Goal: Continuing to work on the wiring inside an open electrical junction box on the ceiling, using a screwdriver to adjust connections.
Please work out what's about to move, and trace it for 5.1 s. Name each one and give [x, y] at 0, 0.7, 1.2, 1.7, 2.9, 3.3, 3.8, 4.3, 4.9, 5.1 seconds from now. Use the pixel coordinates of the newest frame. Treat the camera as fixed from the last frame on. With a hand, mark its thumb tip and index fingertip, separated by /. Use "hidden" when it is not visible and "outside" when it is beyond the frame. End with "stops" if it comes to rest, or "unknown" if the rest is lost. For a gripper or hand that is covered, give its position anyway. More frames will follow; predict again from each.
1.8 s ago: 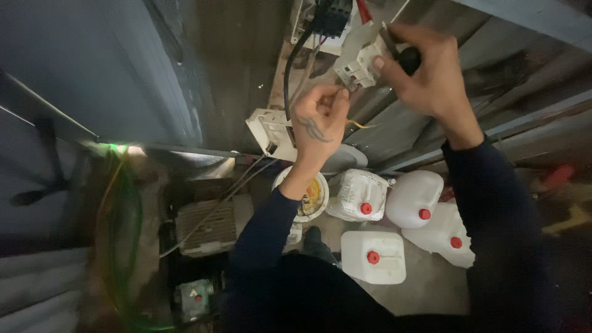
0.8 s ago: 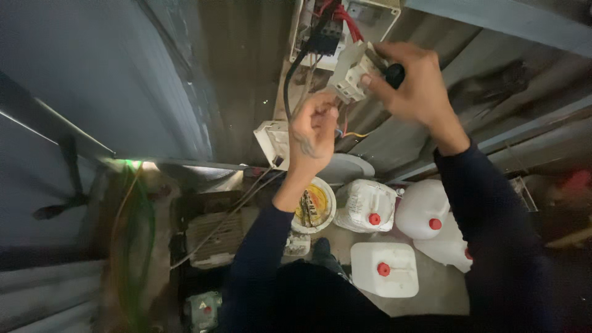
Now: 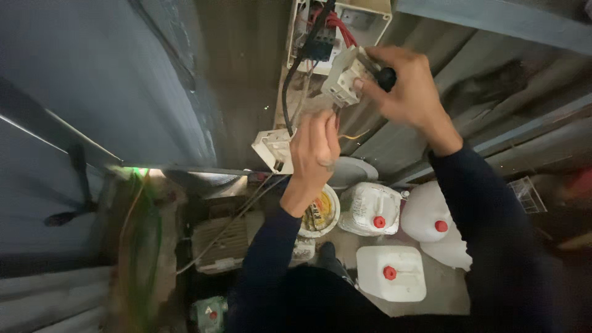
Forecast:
black-handled screwdriver: [380, 74] [385, 72] [384, 72] [386, 74] [383, 74] [381, 77] [407, 74] [483, 77] [457, 63] [447, 65]
white three-pole circuit breaker: [347, 78] [349, 76] [349, 76] [351, 76] [350, 75] [350, 75] [357, 71] [355, 73] stops
left hand: [332, 119]/[332, 114] [338, 111]/[336, 109] [339, 106]/[338, 102] [339, 104]/[341, 100] [338, 106]/[342, 123] [336, 101]/[337, 111] [340, 99]/[340, 107] [339, 99]/[337, 112] stops
right hand: [356, 80]/[364, 51] [359, 79]/[366, 51] [358, 78]/[363, 52] [361, 81]/[370, 50] [358, 80]/[365, 51] [358, 81]/[365, 54] [379, 68]/[392, 44] outside/[558, 48] [531, 65]/[508, 25] [480, 74]/[528, 10]

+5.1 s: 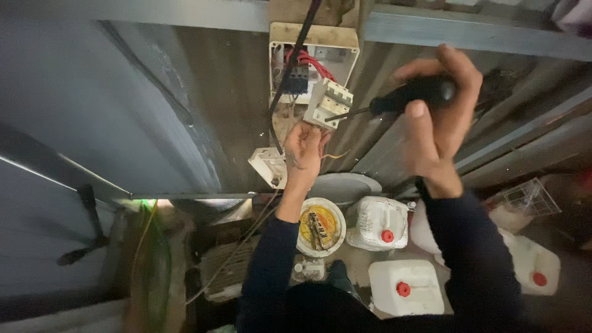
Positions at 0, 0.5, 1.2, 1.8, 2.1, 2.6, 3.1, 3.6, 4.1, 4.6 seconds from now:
black-handled screwdriver: [388, 104] [382, 106] [382, 110] [384, 107] [384, 107] [389, 114] [390, 121] stops
right hand: [418, 110]/[448, 54] [396, 109]/[445, 30] [389, 116]/[421, 37] [379, 120]/[407, 36] [381, 101]/[410, 56] [401, 121]/[420, 75] [413, 112]/[428, 101] [421, 106]/[445, 123] [419, 111]/[428, 115] [420, 126]/[420, 102]

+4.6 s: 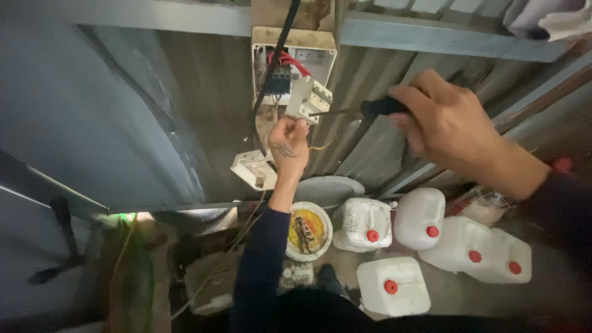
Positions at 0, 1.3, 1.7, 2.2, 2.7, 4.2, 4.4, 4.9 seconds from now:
black-handled screwdriver: [372, 108] [376, 109] [369, 103] [377, 96] [373, 99] [375, 129] [377, 125] [367, 130]
left hand: [301, 120]/[303, 130] [301, 122]/[300, 134] [299, 120]/[304, 126] [295, 117]/[300, 122] [301, 92]/[317, 93] [304, 87]/[325, 97] stops
right hand: [395, 113]/[394, 91] [400, 102]/[412, 99] [391, 110]/[397, 93] [400, 86]/[409, 89] [395, 101]/[396, 85] [395, 123]/[395, 142] [390, 142]/[400, 119] [372, 140]/[382, 135]

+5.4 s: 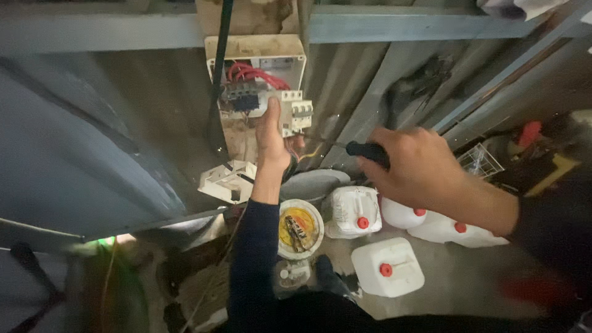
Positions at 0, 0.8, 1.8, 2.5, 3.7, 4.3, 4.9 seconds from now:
black-handled screwdriver: [358, 149] [335, 157] [322, 165] [323, 173] [333, 142] [330, 145] [333, 148]
white junction box cover: [228, 182] [228, 182] [274, 190] [234, 188] [272, 176] [242, 183] [242, 183]
cable with coloured wire ends: [295, 154] [297, 163] [293, 173] [293, 183] [307, 164] [309, 163] [308, 159]
left hand: [275, 100]/[286, 105] [261, 119]/[272, 118] [284, 175]/[278, 173] [281, 176]/[280, 177] [313, 158]/[312, 156] [304, 160]/[305, 157] [305, 162]/[306, 164]
right hand: [368, 160]/[378, 154] [315, 151]/[308, 155] [295, 169]/[295, 168] [295, 175]/[296, 177] [308, 160]/[310, 158] stops

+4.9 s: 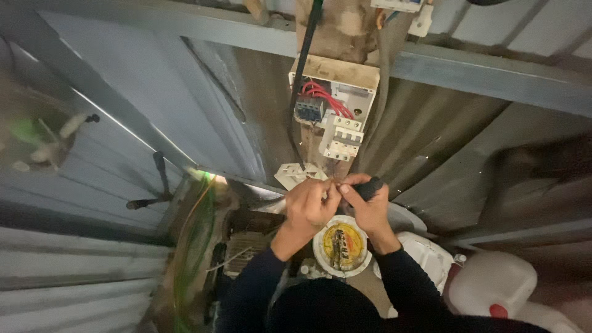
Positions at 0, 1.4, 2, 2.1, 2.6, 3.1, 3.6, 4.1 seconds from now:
black-handled screwdriver: [374, 185] [377, 182] [380, 184] [381, 183] [391, 182] [379, 140] [387, 139] [382, 142]
cable with coloured wire ends: [338, 183] [339, 176] [336, 180] [337, 179] [320, 173] [315, 175] [328, 169] [330, 166]
left hand: [330, 184]/[329, 186] [333, 185]/[337, 184] [326, 189]/[327, 164] [326, 191]/[326, 176] [317, 184]/[322, 182] [307, 181]/[315, 186] [320, 168]/[323, 168] [320, 163]/[324, 162]
right hand: [342, 184]/[345, 183] [341, 185]/[343, 185] [343, 182]/[345, 183] [344, 181]/[345, 182] [356, 172]/[357, 177] [363, 135]/[361, 150] [377, 135]/[364, 142] [370, 139]/[362, 160]

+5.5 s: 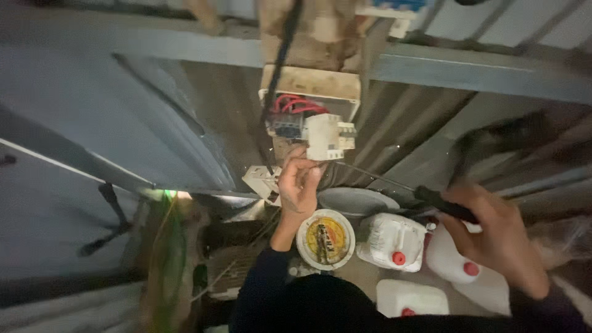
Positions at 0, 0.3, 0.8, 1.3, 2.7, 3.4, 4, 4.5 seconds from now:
black-handled screwdriver: [426, 195] [418, 184] [407, 179] [412, 173] [409, 167] stops
right hand: [439, 215]/[447, 199] [434, 203]/[438, 191] [419, 194]/[456, 213] [449, 196]/[458, 137] [444, 188]/[467, 143] [448, 182]/[472, 125] [444, 180]/[467, 140] [436, 185]/[468, 138]

